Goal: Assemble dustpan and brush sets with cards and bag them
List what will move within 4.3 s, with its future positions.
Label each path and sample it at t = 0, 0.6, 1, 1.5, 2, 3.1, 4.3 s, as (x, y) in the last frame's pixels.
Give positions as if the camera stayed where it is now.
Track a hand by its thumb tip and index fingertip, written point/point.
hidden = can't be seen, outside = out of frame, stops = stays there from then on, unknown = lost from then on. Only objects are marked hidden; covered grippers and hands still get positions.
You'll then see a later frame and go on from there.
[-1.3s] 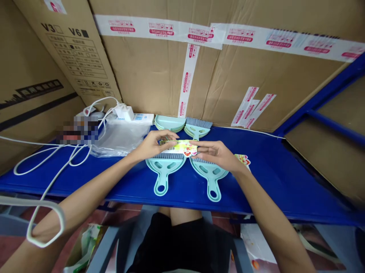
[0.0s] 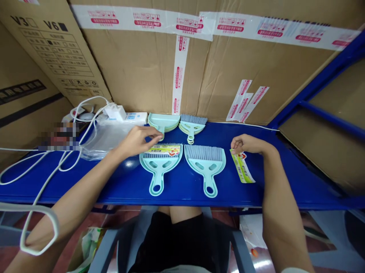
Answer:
yellow-green label card: (242, 166) (236, 147) (220, 135) (202, 150) (202, 150) (201, 151) (199, 154)
left hand: (162, 140)/(164, 140) (164, 153)/(168, 148) (166, 153)/(167, 147) (164, 142)/(164, 140) (164, 141)/(163, 140) (161, 139)/(162, 141) (158, 125)/(159, 131)
right hand: (231, 155)/(233, 150) (235, 134)/(238, 136) (229, 130)/(230, 126) (213, 145)/(211, 143) (203, 155)/(199, 145) (203, 148)/(199, 146) (165, 205)/(160, 210)

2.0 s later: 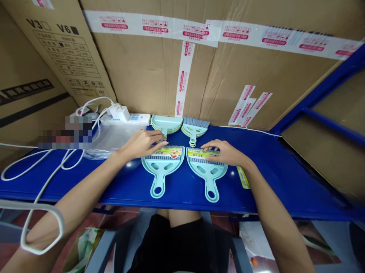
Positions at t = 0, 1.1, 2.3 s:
left hand: (166, 143)/(165, 142) (164, 141)/(164, 143) (161, 128)/(161, 133)
right hand: (205, 158)/(200, 149) (205, 151)/(201, 149) (166, 208)/(160, 213)

